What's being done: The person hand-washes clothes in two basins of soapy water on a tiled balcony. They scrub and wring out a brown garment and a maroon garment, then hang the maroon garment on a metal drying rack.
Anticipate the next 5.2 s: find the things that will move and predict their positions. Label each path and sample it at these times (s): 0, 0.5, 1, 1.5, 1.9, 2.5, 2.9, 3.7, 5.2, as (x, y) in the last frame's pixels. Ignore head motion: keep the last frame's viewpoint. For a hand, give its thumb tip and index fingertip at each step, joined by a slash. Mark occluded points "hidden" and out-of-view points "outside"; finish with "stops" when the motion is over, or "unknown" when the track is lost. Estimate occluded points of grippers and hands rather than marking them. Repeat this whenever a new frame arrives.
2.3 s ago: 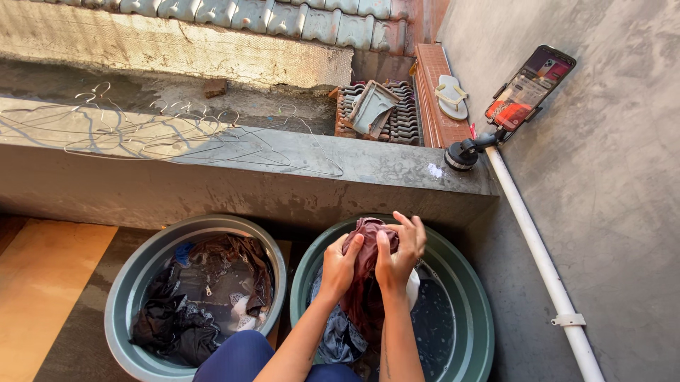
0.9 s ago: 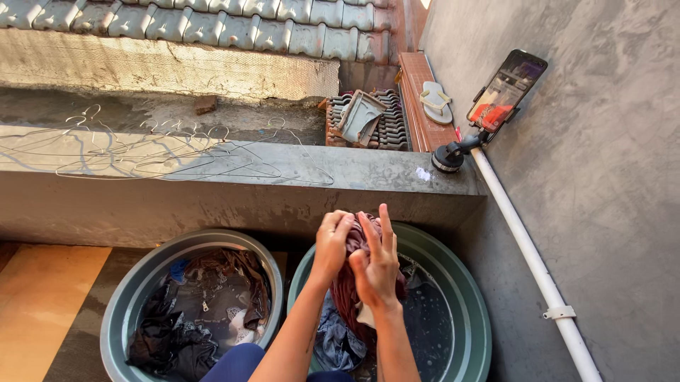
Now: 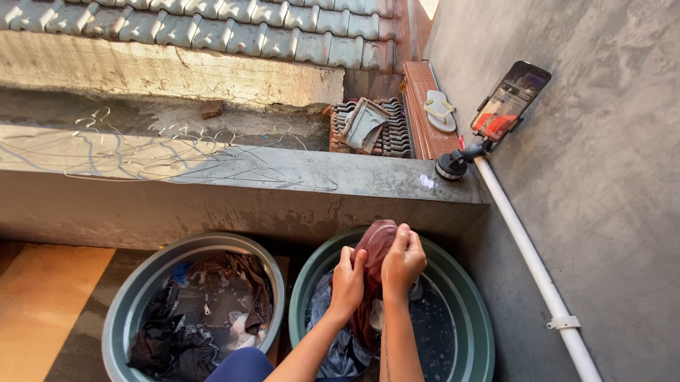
maroon shorts with white pockets: (373, 271) (352, 244) (353, 279) (370, 255) (361, 256) (357, 280) (365, 253) (354, 273) (367, 269)
left hand: (362, 249)/(358, 254) (337, 203)/(351, 210) (346, 209)/(352, 226) (361, 224)/(348, 232) (352, 210)/(366, 203) (354, 215)/(361, 217) (354, 227)/(355, 235) (351, 222)/(357, 234) (366, 230)/(354, 220)
right hand: (404, 225)/(395, 232) (348, 225)/(361, 190) (359, 211)/(365, 218) (406, 215)/(414, 205) (364, 231)/(377, 201) (365, 226)/(366, 228) (403, 217)/(405, 209) (356, 225)/(360, 221) (393, 223)/(387, 234)

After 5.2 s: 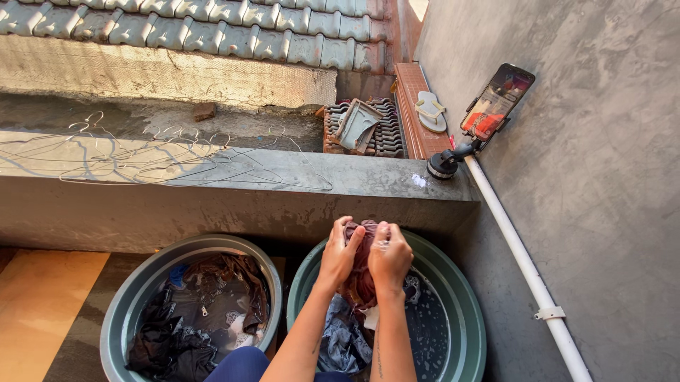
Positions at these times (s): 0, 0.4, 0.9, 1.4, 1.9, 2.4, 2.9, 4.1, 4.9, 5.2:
maroon shorts with white pockets: (361, 267) (360, 277) (355, 286) (358, 276) (357, 279) (355, 284) (360, 280) (277, 207) (325, 236) (324, 230)
left hand: (359, 229)/(349, 220) (351, 224)/(347, 216) (348, 225)/(353, 235) (348, 220)/(355, 206) (349, 220)/(353, 234) (348, 222)/(346, 238) (354, 220)/(349, 215) (265, 189)/(237, 171) (329, 237)/(306, 213) (303, 223)/(322, 213)
right hand: (385, 222)/(380, 233) (365, 226)/(366, 222) (360, 225)/(361, 227) (361, 221)/(373, 215) (364, 222)/(367, 228) (367, 228)/(368, 234) (370, 221)/(374, 225) (317, 237)/(317, 220) (332, 234)/(345, 219) (310, 243)/(318, 220)

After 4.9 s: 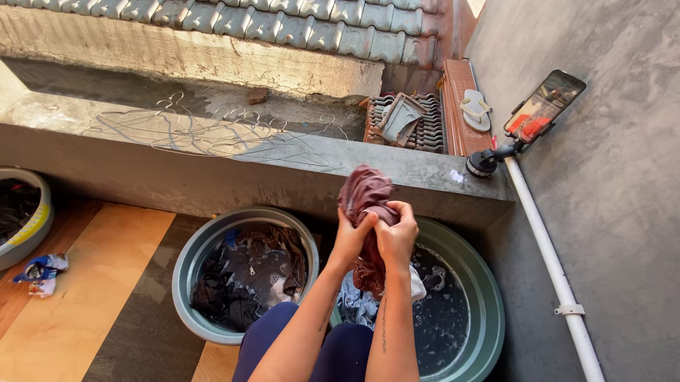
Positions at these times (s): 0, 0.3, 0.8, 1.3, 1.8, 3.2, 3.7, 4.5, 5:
maroon shorts with white pockets: (369, 218) (371, 211) (371, 225) (365, 200) (381, 223) (364, 221) (374, 212) (364, 215) (367, 220)
left hand: (374, 218)/(351, 196) (352, 203)/(367, 198) (365, 216)/(360, 212) (355, 178)/(349, 172) (362, 201)/(347, 198) (352, 209)/(343, 209) (365, 211)/(352, 211) (375, 219)/(362, 222) (379, 224)/(367, 231)
right hand: (376, 216)/(388, 205) (360, 220)/(369, 201) (373, 215)/(374, 224) (367, 247)/(390, 212) (410, 231)/(424, 209) (374, 219)/(392, 208) (405, 218)/(426, 201) (380, 214)/(382, 216) (392, 217)/(391, 223)

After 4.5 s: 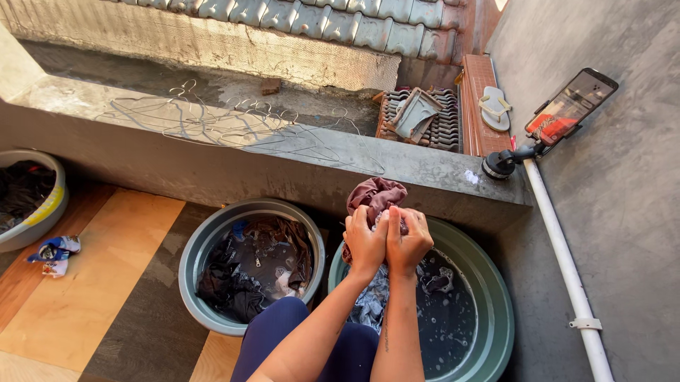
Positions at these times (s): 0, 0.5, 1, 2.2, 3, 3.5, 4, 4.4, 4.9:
maroon shorts with white pockets: (377, 209) (380, 215) (379, 215) (368, 209) (251, 207) (117, 265) (53, 317) (66, 293) (95, 233)
left hand: (388, 214)/(375, 217) (392, 220)/(380, 225) (390, 221)/(379, 225) (380, 215)/(369, 220) (264, 209)/(257, 219) (136, 258)/(138, 272) (73, 307)/(83, 315) (92, 285)/(93, 294) (120, 237)/(124, 245)
right hand: (394, 209)/(396, 212) (405, 213)/(404, 219) (403, 213)/(403, 219) (389, 207)/(389, 213) (265, 202)/(272, 202) (127, 254)/(138, 249) (57, 305)/(70, 295) (55, 286)/(81, 274) (95, 218)/(110, 220)

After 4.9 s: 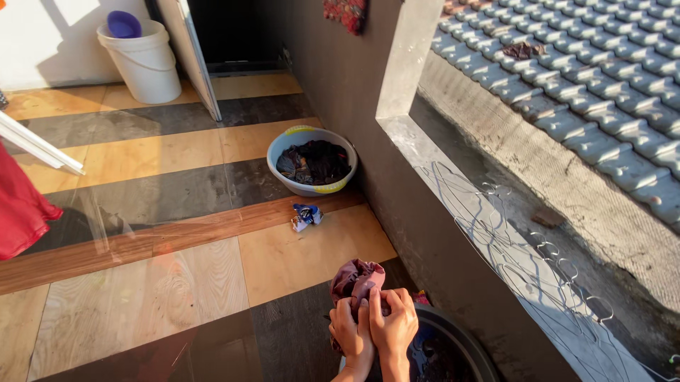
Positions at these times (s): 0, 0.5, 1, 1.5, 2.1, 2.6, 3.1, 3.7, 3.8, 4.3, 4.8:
maroon shorts with white pockets: (358, 290) (359, 262) (351, 262) (338, 237) outside hidden hidden hidden hidden hidden hidden
left hand: (364, 304)/(359, 308) (364, 285)/(358, 290) (354, 269)/(349, 274) (330, 239)/(319, 243) (365, 61)/outside unknown
right hand: (375, 291)/(379, 299) (379, 262)/(382, 267) (373, 272)/(379, 248) (388, 226)/(394, 200) unknown

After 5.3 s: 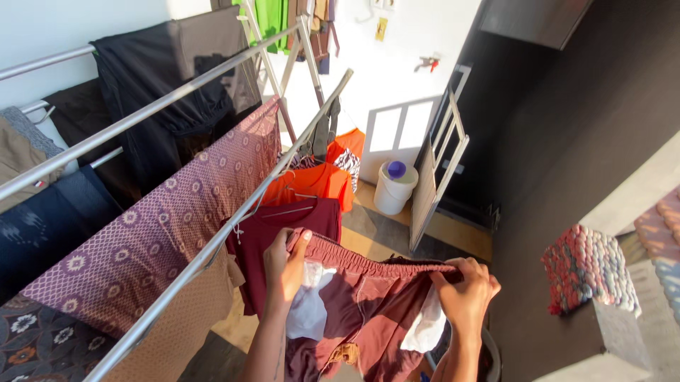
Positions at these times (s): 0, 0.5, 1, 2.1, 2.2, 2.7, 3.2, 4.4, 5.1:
maroon shorts with white pockets: (367, 308) (368, 268) (393, 249) (353, 156) (354, 146) (381, 136) (364, 77) (165, 33) (176, 74)
left hand: (305, 225)/(298, 229) (314, 219)/(307, 228) (408, 244)/(400, 231) (349, 144)/(355, 119) (345, 124)/(350, 103) (352, 121)/(349, 87) (365, 90)/(351, 68) (171, 20)/(140, 23) (167, 19)/(134, 35)
right hand: (430, 272)/(442, 263) (414, 245)/(423, 243) (394, 239)/(406, 208) (375, 135)/(370, 117) (372, 144)/(388, 109) (403, 125)/(396, 118) (389, 90)/(388, 51) (200, 28)/(193, 9) (180, 37)/(179, 42)

